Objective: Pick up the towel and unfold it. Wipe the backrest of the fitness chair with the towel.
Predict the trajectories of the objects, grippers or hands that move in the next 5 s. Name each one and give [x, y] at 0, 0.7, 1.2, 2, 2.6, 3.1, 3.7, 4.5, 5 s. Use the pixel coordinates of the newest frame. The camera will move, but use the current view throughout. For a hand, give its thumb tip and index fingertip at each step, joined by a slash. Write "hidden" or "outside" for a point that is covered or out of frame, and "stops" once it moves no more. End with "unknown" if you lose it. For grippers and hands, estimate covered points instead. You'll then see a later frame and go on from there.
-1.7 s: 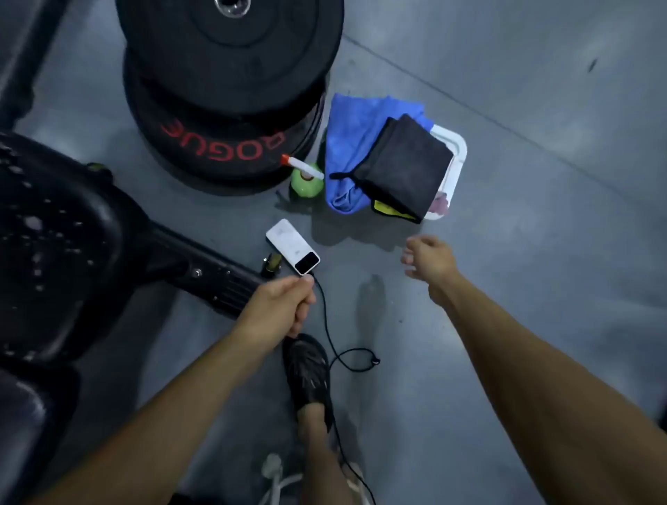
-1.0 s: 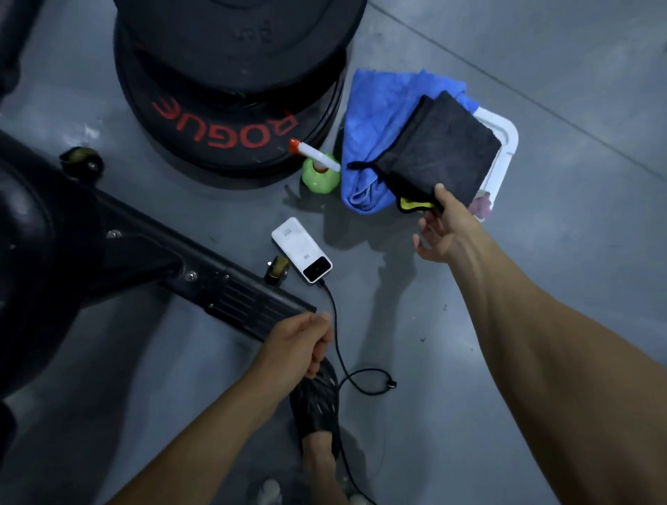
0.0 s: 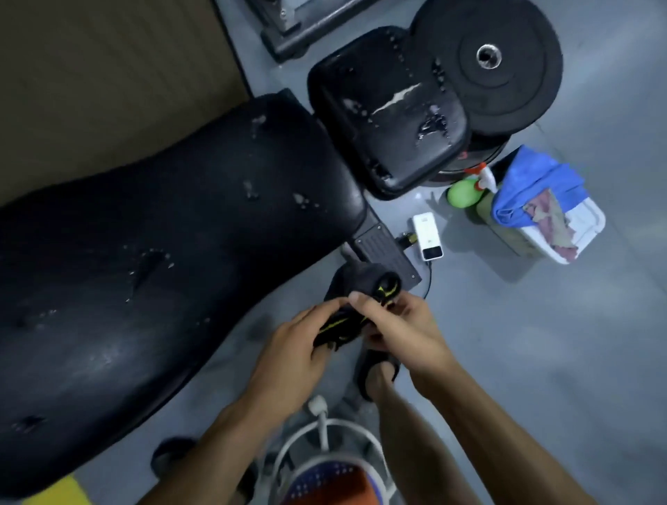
dark gray towel with yellow underside: [360, 295] [234, 387] [230, 396] outside outside [507, 292] [465, 128] [460, 136] [450, 143]
left hand: [328, 342]/[348, 294] [244, 357]/[252, 349] [230, 350]/[238, 360] [225, 489]/[235, 447] [332, 447]/[347, 408] [377, 258]/[382, 254] [372, 204]/[362, 171] [363, 184]/[363, 170] [357, 183]/[361, 167]
right hand: [352, 298]/[361, 312] [259, 345]/[258, 353] [232, 383]/[238, 380] [268, 483]/[232, 460] outside [535, 266]/[494, 258] [450, 147]/[466, 100] [409, 150]/[435, 87] [399, 168]/[421, 100]

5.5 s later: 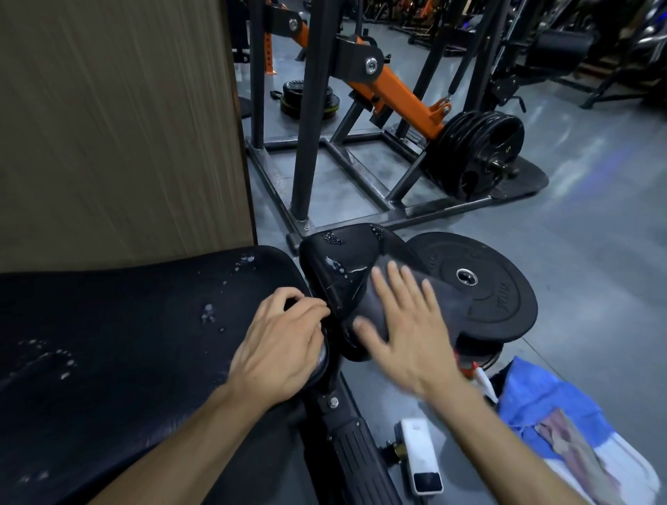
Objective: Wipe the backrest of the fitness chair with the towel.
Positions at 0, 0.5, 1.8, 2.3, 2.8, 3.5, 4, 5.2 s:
dark gray towel with yellow underside: [406, 304] [382, 318] [372, 283] [343, 256] [358, 271] [395, 296] [359, 233] [383, 310]
left hand: [316, 326]/[327, 314] [303, 327]/[319, 285] [300, 326]/[318, 295] [291, 325]/[312, 316] [289, 323]/[309, 322] [293, 323]/[314, 323] [293, 325]/[314, 325] [301, 330]/[316, 320]
right hand: [360, 320]/[381, 268] [334, 355]/[343, 297] [323, 305]/[330, 251] [305, 274]/[291, 246] [325, 300]/[303, 269] [368, 327]/[363, 277] [350, 219]/[359, 214] [339, 337]/[341, 288]

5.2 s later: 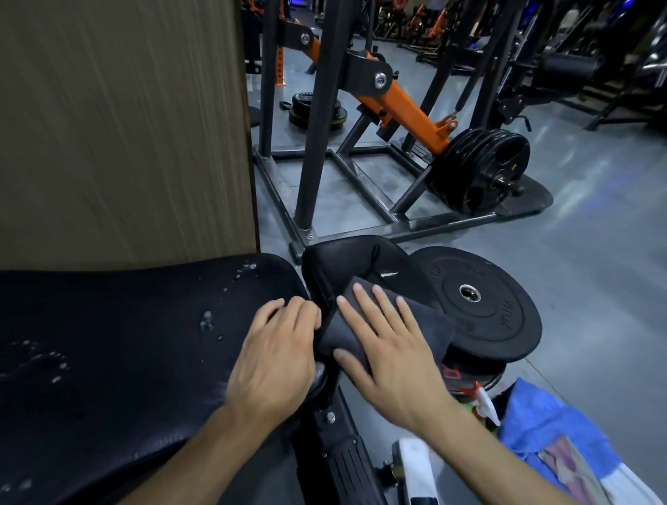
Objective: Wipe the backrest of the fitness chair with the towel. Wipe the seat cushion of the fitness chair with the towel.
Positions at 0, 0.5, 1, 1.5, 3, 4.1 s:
dark gray towel with yellow underside: [386, 325] [347, 249] [343, 240] [431, 296] [258, 392] [268, 352]
left hand: [301, 342]/[316, 332] [291, 334]/[315, 331] [285, 341]/[311, 329] [296, 340]/[324, 317] outside/[107, 449] outside/[78, 439]
right hand: [340, 350]/[344, 300] [305, 265]/[305, 248] [317, 236]/[324, 235] [422, 282]/[431, 275] [202, 449]/[206, 389] [237, 348]/[261, 305]

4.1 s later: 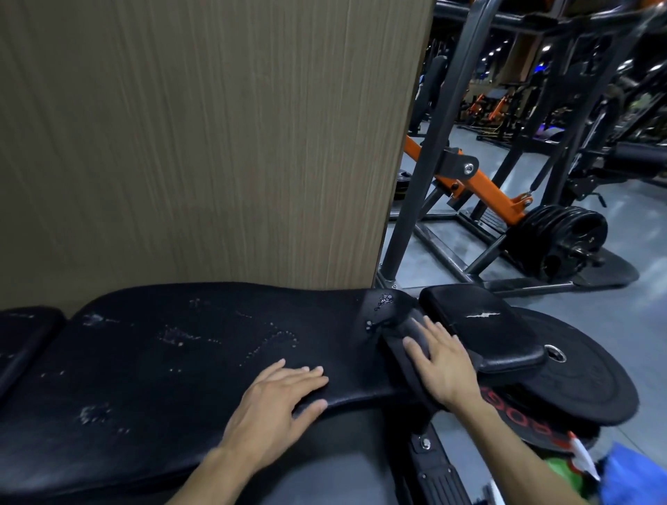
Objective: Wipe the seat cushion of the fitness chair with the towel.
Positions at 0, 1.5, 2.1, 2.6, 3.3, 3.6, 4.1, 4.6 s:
dark gray towel with yellow underside: [422, 349] [412, 319] [369, 305] [383, 290] [328, 311] [421, 337] [424, 357] [393, 358]
left hand: [326, 403]/[328, 375] [312, 386]/[321, 376] [311, 384]/[321, 376] [312, 384]/[322, 377] [311, 387]/[322, 378] [312, 388]/[323, 379] [303, 398]/[324, 382] [213, 418]/[234, 394]
right hand: [406, 341]/[411, 319] [389, 314]/[406, 293] [341, 306]/[350, 282] [360, 284]/[366, 277] [308, 317]/[304, 297] [417, 328]/[420, 308] [418, 359]/[423, 332] [380, 369]/[380, 344]

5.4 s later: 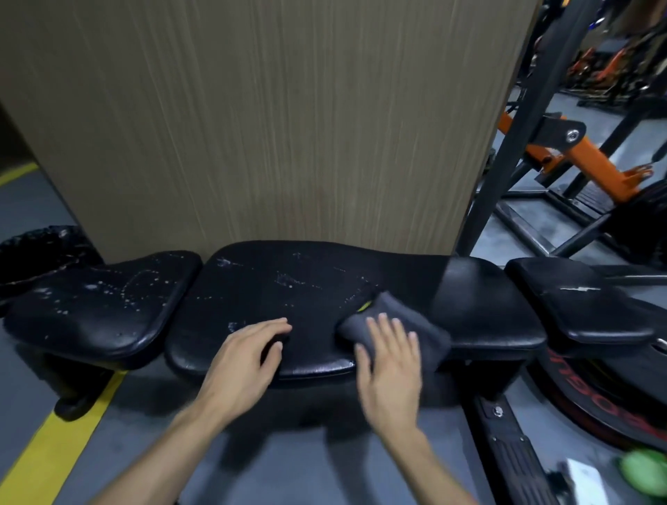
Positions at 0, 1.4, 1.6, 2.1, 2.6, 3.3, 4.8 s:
dark gray towel with yellow underside: [394, 331] [374, 320] [348, 322] [340, 297] [338, 275] [359, 244] [222, 242]
left hand: [276, 344]/[289, 328] [226, 311]/[242, 302] [261, 297]/[275, 289] [268, 269]/[280, 263] [262, 260]/[273, 255] [238, 248]/[250, 245] [147, 247]/[161, 241]
right hand: [360, 348]/[370, 324] [343, 333]/[355, 315] [328, 345]/[338, 319] [316, 315]/[328, 294] [319, 291]/[319, 267] [349, 239]/[363, 235] [203, 241]/[216, 237]

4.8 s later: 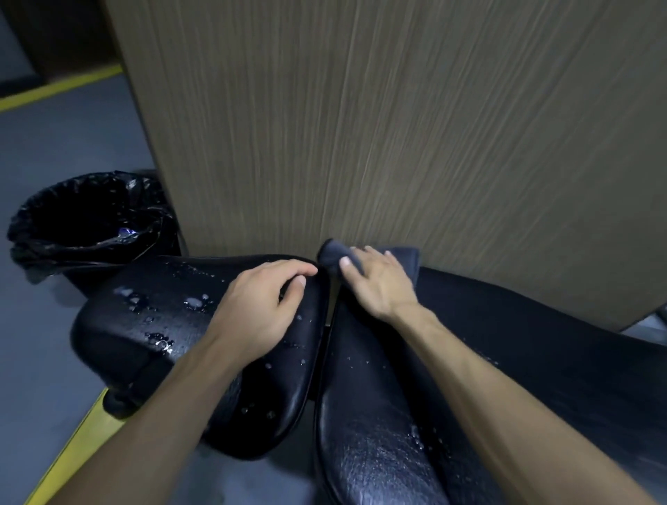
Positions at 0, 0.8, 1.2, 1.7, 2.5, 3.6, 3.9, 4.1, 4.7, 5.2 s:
dark gray towel with yellow underside: [367, 264] [403, 302] [508, 344] [505, 396] [634, 497] [385, 355] [368, 424] [367, 413] [374, 447] [477, 472]
left hand: [298, 275]/[316, 267] [301, 280]/[322, 273] [318, 303]/[340, 295] [351, 322]/[370, 317] [366, 432]/[384, 420] [256, 363]/[280, 351] [251, 322]/[274, 318] [271, 306]/[293, 305] [267, 286]/[292, 288] [272, 296]/[298, 299]
right hand: [347, 261]/[352, 251] [395, 309]/[394, 278] [483, 344]/[487, 321] [487, 422]/[475, 375] outside/[603, 466] [344, 374]/[359, 309] [320, 491]/[328, 394] [324, 439]/[336, 363] [315, 452]/[359, 394] [456, 501]/[496, 452]

